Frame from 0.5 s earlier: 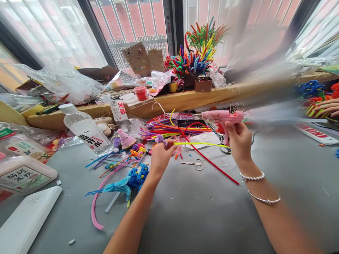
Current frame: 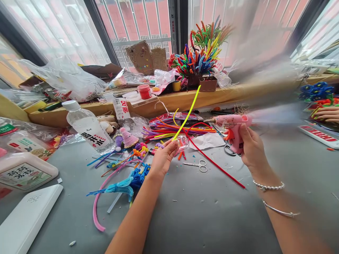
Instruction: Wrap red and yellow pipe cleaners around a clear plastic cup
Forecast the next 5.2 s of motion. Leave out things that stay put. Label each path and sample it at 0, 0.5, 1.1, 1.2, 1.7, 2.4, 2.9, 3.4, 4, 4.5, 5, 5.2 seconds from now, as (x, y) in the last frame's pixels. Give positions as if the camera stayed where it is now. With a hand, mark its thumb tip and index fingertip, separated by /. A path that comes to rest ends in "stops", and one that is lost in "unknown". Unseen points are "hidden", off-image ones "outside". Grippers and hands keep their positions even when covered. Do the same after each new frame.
pink hot glue gun: (233, 123) (218, 131) (216, 132) (216, 131) (216, 132) (212, 135) stops
yellow pipe cleaner: (189, 114) (180, 123) (184, 123) (184, 121) (184, 123) (187, 124) stops
left hand: (175, 142)/(174, 140) (175, 144)/(174, 142) (176, 145)/(176, 143) (176, 145)/(175, 143) (179, 145)/(177, 143) stops
right hand: (242, 124)/(231, 130) (222, 131)/(218, 135) (213, 137)/(215, 140) (214, 136)/(216, 141) (207, 142)/(216, 143) (205, 143)/(213, 144) (204, 144)/(212, 144) (206, 144)/(215, 145) (210, 146)/(217, 148) stops

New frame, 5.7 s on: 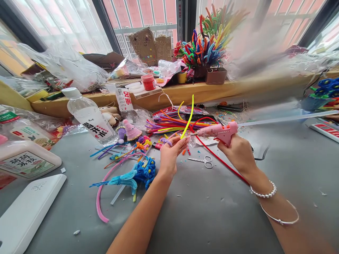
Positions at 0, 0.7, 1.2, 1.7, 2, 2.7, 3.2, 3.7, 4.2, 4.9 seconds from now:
pink hot glue gun: (221, 132) (221, 132) (222, 132) (223, 131) (223, 131) (223, 130) (223, 131) (227, 129) (232, 128) (207, 156)
yellow pipe cleaner: (191, 118) (191, 118) (192, 118) (190, 117) (190, 116) (190, 116) (196, 112) (195, 111) (194, 116) (175, 108)
left hand: (186, 139)/(182, 138) (186, 139)/(183, 138) (188, 140)/(184, 139) (186, 139)/(183, 138) (186, 139)/(182, 137) (185, 138)/(182, 136) (187, 139)/(184, 136) (186, 138)/(183, 135) (186, 139)/(183, 136) (171, 133)/(168, 132)
right hand: (220, 141)/(222, 141) (217, 140)/(221, 138) (217, 139)/(223, 137) (223, 140)/(223, 138) (224, 140)/(224, 140) (224, 140)/(225, 140) (224, 140)/(224, 134) (227, 139)/(229, 134) (224, 136)/(233, 139) (213, 165)/(208, 164)

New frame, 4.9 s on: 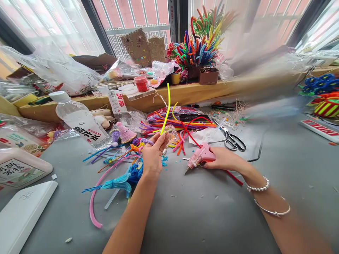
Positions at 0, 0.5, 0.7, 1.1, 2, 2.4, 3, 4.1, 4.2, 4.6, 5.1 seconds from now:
pink hot glue gun: (201, 156) (203, 153) (206, 143) (215, 131) stops
yellow pipe cleaner: (168, 109) (170, 109) (177, 114) (192, 116) (192, 121) (192, 122) (190, 122) stops
left hand: (165, 135)/(162, 133) (167, 135)/(164, 133) (172, 137)/(169, 135) (181, 141)/(179, 139) (185, 142)/(183, 140) (185, 142)/(183, 139) (184, 141)/(182, 139) (183, 140)/(180, 139) (182, 141)/(179, 139) (184, 142)/(182, 139) (184, 142)/(182, 139)
right hand: (208, 164)/(203, 164) (207, 162)/(208, 160) (207, 151)/(214, 151) (208, 140)/(219, 142) (209, 139)/(220, 140) (210, 138)/(219, 137) (210, 139)/(219, 138) (214, 138)/(220, 131) stops

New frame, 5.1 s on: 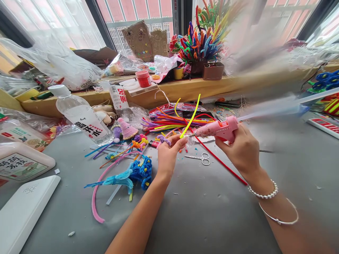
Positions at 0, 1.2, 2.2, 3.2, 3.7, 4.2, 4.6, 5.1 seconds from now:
pink hot glue gun: (221, 128) (221, 129) (226, 126) (205, 157) (207, 160) (206, 156) stops
yellow pipe cleaner: (193, 117) (191, 117) (189, 116) (164, 98) (173, 103) (174, 105) (199, 116) (215, 130)
left hand: (187, 139)/(185, 136) (184, 138)/(181, 135) (182, 136)/(179, 134) (164, 129)/(162, 127) (171, 132)/(168, 130) (172, 132)/(170, 130) (188, 141)/(186, 138) (194, 146)/(192, 143)
right hand: (217, 136)/(224, 126) (219, 136)/(226, 124) (221, 134)/(227, 126) (210, 164)/(215, 166) (208, 163)/(224, 167) (206, 156)/(219, 161) (218, 133)/(219, 125) (215, 136)/(213, 130)

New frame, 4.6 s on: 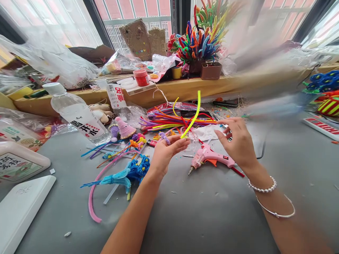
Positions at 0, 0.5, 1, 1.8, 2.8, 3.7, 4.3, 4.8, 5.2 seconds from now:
yellow pipe cleaner: (196, 116) (212, 129) (218, 132) (218, 132) (218, 132) (226, 124) (223, 117) (223, 125) (221, 128)
left hand: (185, 140)/(184, 137) (191, 145)/(190, 142) (189, 142)/(187, 138) (188, 141)/(185, 136) (189, 141)/(184, 138) (190, 142)/(186, 136) (187, 140)/(183, 136) (186, 140)/(181, 135) (184, 138)/(179, 135)
right hand: (215, 132)/(216, 125) (213, 135)/(210, 129) (214, 135)/(214, 135) (215, 135)/(212, 135) (214, 136)/(210, 134) (208, 134)/(201, 134) (205, 128)/(203, 132) (204, 133)/(204, 135) (208, 132)/(205, 131)

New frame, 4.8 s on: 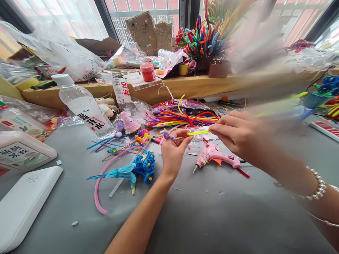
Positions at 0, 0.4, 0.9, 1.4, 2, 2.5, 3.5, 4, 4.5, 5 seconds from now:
yellow pipe cleaner: (233, 123) (231, 126) (227, 130) (227, 134) (227, 134) (227, 136) (227, 136) (228, 136) (231, 136) (238, 127)
left hand: (193, 137)/(188, 132) (192, 136)/(186, 132) (190, 134)/(184, 130) (190, 134)/(184, 130) (189, 134)/(183, 130) (190, 135)/(184, 130) (190, 135)/(184, 131) (190, 135)/(185, 131) (191, 135)/(186, 130) (189, 134)/(180, 126)
right hand: (214, 131)/(212, 133) (218, 131)/(214, 129) (222, 132)/(220, 132) (224, 135)/(222, 135) (224, 136)/(222, 136) (223, 137)/(221, 138) (221, 138)/(221, 138) (221, 141)/(218, 133) (220, 144)/(207, 136) (201, 152)/(206, 128)

